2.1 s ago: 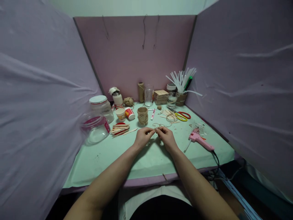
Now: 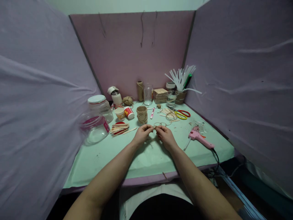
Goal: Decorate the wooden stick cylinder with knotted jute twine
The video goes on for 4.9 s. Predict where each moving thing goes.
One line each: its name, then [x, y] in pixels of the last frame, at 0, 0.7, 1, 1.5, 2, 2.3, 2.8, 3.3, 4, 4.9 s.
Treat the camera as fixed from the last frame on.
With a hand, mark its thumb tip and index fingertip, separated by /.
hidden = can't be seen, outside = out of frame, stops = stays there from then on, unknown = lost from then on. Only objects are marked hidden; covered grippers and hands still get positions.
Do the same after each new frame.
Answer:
piece of jute twine: [155, 127] [155, 126] [155, 127] [156, 130] [155, 129] [155, 129] [156, 130] [155, 129] [154, 130] [151, 138]
right hand: [155, 127]/[156, 130] [155, 128]/[156, 129] [156, 127]/[156, 129] [159, 126]/[160, 129] [155, 128]/[156, 128] [157, 127]/[159, 131] [158, 127]/[159, 131] [158, 128]/[159, 123] [155, 131]/[152, 129] [146, 112]/[145, 110]

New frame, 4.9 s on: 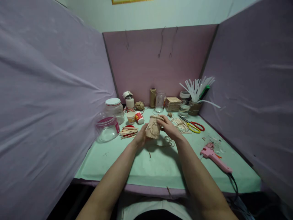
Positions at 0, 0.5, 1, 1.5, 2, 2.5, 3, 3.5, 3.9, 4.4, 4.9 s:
wooden stick cylinder with twine decoration: [154, 127] [146, 129] [145, 127] [143, 129] [146, 128] [147, 128] [146, 129] [146, 127] [145, 126] [146, 126] [151, 122]
right hand: [157, 119]/[156, 117] [156, 121]/[152, 122] [153, 124]/[151, 120] [148, 134]/[147, 126] [152, 127]/[152, 123] [154, 125]/[153, 123] [152, 128]/[152, 122] [156, 127]/[155, 128] [163, 122]/[160, 130] [151, 128]/[151, 127] [152, 128]/[149, 127]

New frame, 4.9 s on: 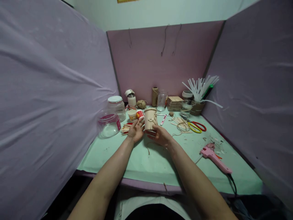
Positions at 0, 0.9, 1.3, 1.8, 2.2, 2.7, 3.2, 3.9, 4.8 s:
left hand: [139, 120]/[143, 117] [146, 123]/[146, 118] [147, 123]/[149, 120] [147, 123]/[148, 120] [146, 122]/[149, 120] [147, 124]/[149, 121] [145, 123]/[149, 123] [152, 130]/[147, 120] [145, 123]/[149, 123]
right hand: [152, 125]/[149, 125] [150, 126]/[152, 124] [146, 131]/[153, 121] [147, 130]/[153, 121] [148, 130]/[153, 121] [145, 132]/[152, 121] [154, 124]/[155, 122] [155, 123]/[155, 124] [170, 118]/[173, 119]

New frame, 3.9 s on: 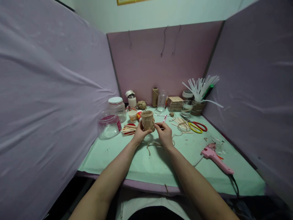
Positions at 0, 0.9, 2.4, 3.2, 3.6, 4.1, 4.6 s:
wooden stick cylinder with twine decoration: [148, 120] [148, 122] [157, 124] stops
left hand: [153, 130]/[147, 120] [145, 124]/[149, 124] [148, 125]/[151, 123] [150, 127]/[150, 122] [149, 126]/[149, 121] [156, 135]/[152, 124] [156, 136]/[152, 124]
right hand: [156, 124]/[155, 125] [171, 119]/[173, 119] [160, 121]/[156, 122] [158, 122]/[155, 123] [159, 121]/[156, 123] [160, 120]/[155, 120] [161, 121]/[157, 120]

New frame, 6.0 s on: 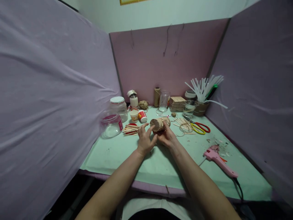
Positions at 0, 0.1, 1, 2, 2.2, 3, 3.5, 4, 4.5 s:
wooden stick cylinder with twine decoration: [159, 125] [159, 125] [159, 124] [157, 125] [158, 125] [159, 124] [160, 123] [161, 121] [152, 125]
left hand: [156, 135]/[155, 126] [156, 135]/[154, 126] [150, 128]/[148, 123] unknown
right hand: [162, 121]/[158, 120] [162, 121]/[158, 120] [162, 121]/[158, 119] [160, 121]/[157, 120] [161, 122]/[157, 121] [162, 121]/[158, 120] [163, 120]/[160, 120] [157, 124]/[164, 119] [151, 131]/[157, 119]

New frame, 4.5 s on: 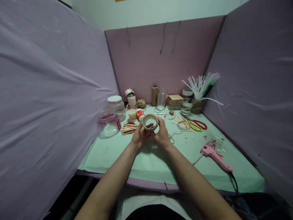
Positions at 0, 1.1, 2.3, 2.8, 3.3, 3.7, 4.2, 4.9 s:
piece of jute twine: [170, 138] [157, 141] [159, 129] [156, 134] stops
left hand: [141, 121]/[151, 122] [154, 136]/[156, 138] [153, 131]/[152, 132] [155, 131]/[156, 134] [155, 132]/[153, 132] [154, 130]/[152, 131] [154, 131]/[154, 131] [156, 133]/[155, 134]
right hand: [149, 130]/[154, 117] [151, 127]/[155, 120] [166, 122]/[163, 126] [158, 128]/[157, 129] [157, 130]/[157, 129] [155, 132]/[157, 132] [156, 129]/[156, 130] [158, 129]/[157, 131]

